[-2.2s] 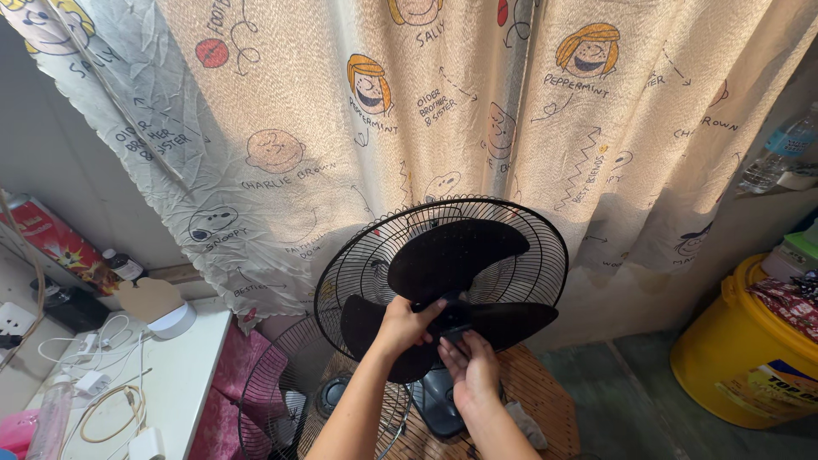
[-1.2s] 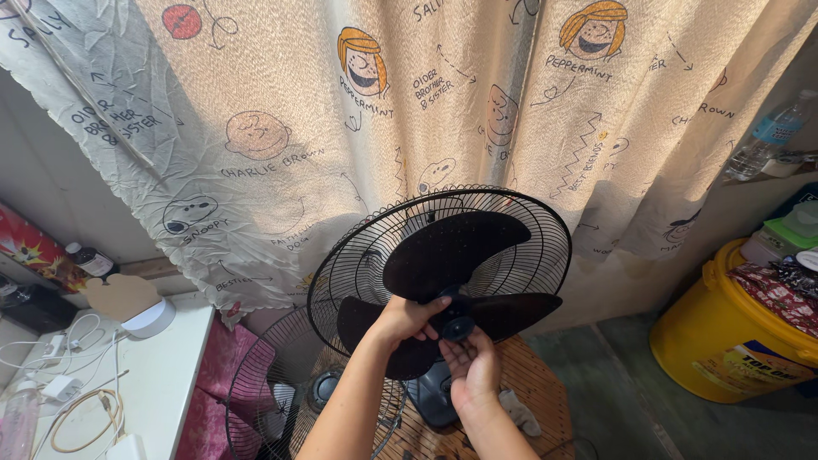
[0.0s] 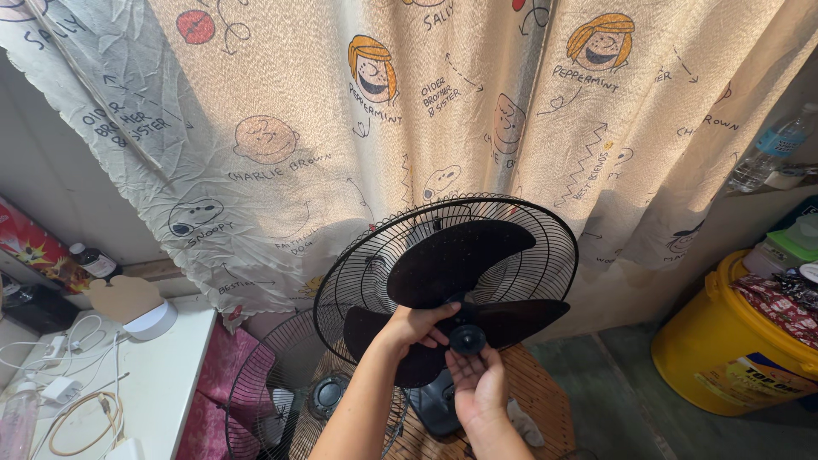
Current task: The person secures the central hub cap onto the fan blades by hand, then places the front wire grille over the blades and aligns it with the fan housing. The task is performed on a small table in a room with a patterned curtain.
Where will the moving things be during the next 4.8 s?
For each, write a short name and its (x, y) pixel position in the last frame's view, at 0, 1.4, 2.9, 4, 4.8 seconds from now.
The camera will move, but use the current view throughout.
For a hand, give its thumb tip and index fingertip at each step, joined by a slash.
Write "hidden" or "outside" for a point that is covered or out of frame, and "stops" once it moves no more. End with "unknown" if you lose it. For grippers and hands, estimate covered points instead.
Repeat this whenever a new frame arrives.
left hand: (459, 307)/(451, 306) (458, 309)/(453, 314) (460, 316)/(455, 318) (460, 322)/(450, 335) (456, 320)/(453, 331)
right hand: (487, 345)/(472, 338) (464, 337)/(469, 329) (472, 332)/(473, 327) (475, 331)/(466, 334) (460, 334)/(472, 329)

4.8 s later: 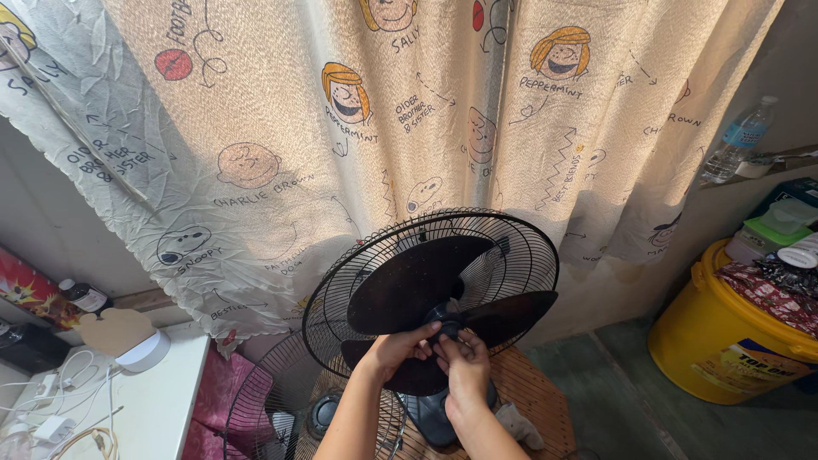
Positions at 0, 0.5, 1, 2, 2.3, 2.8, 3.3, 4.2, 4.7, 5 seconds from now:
right hand: (444, 338)/(456, 332) (436, 343)/(454, 329) (462, 338)/(457, 339) (444, 337)/(453, 337) (443, 338)/(455, 334) (461, 345)/(460, 336) (469, 350)/(460, 339) (471, 353)/(465, 342) (458, 356)/(461, 342) (457, 356)/(462, 343)

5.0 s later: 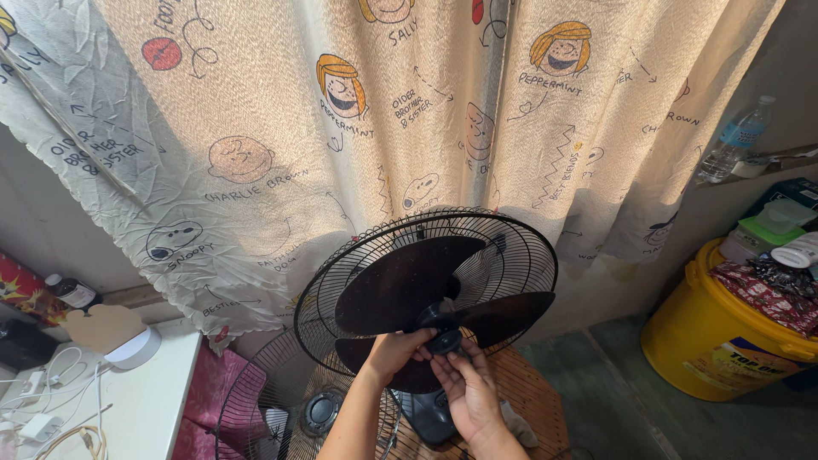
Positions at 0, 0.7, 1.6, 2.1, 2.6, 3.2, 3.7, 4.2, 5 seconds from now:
left hand: (433, 331)/(432, 334) (432, 325)/(433, 331) (437, 331)/(435, 333) (437, 329)/(434, 336) (435, 327)/(431, 339) (434, 326)/(426, 345) stops
right hand: (454, 355)/(459, 342) (455, 347)/(456, 338) (447, 342)/(454, 335) (437, 341)/(450, 332) (458, 336)/(443, 345) (440, 338)/(451, 334) (460, 334)/(450, 339) (452, 333)/(447, 336) (445, 332)/(452, 334)

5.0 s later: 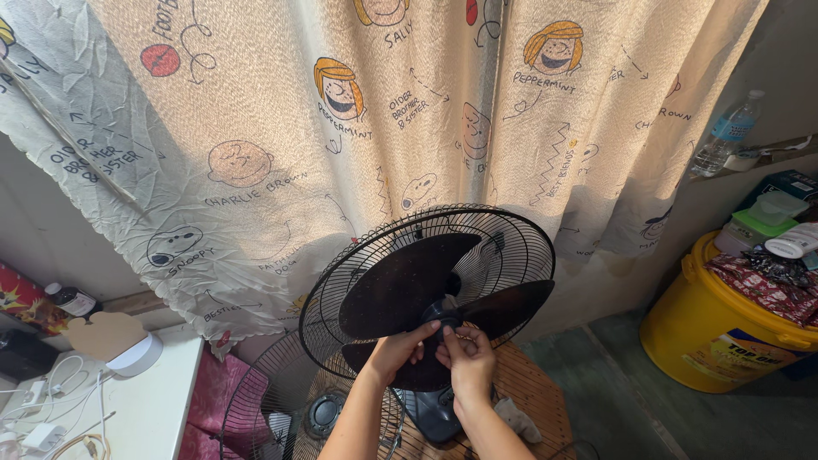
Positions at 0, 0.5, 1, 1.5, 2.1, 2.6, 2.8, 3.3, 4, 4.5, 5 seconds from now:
right hand: (447, 330)/(454, 331) (442, 333)/(453, 329) (457, 328)/(441, 336) (450, 328)/(450, 337) (441, 330)/(452, 332) (435, 335)/(451, 333) (435, 336)/(451, 332) (445, 330)/(438, 341) (452, 325)/(428, 343) (437, 329)/(434, 353) (431, 335)/(448, 357)

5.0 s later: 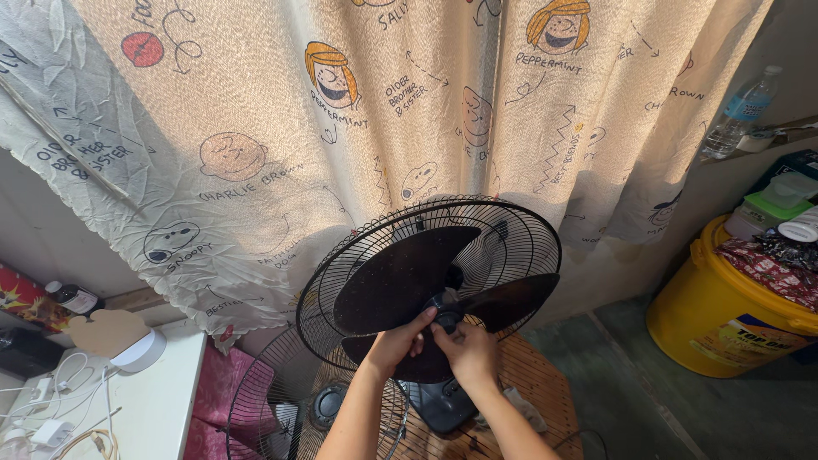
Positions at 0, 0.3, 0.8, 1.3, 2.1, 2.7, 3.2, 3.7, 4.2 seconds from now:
right hand: (434, 328)/(451, 351) (439, 322)/(439, 344) (457, 318)/(428, 334) (448, 318)/(437, 339) (438, 320)/(438, 345) (435, 324)/(443, 351) (434, 325)/(450, 350) (439, 322)/(442, 346) (457, 318)/(428, 333)

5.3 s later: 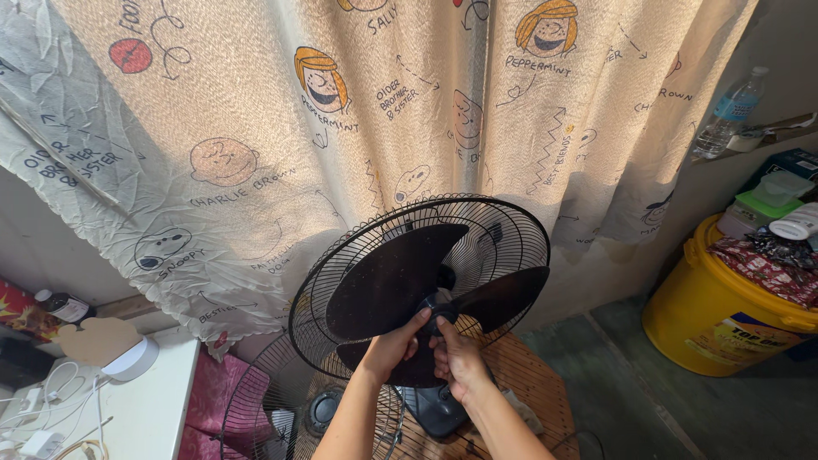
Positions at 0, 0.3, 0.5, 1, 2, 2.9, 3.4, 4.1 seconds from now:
right hand: (440, 318)/(436, 343) (439, 317)/(438, 345) (437, 318)/(438, 346) (433, 320)/(438, 347) (430, 325)/(450, 348) (439, 316)/(429, 337) (446, 319)/(416, 335) (442, 322)/(432, 345)

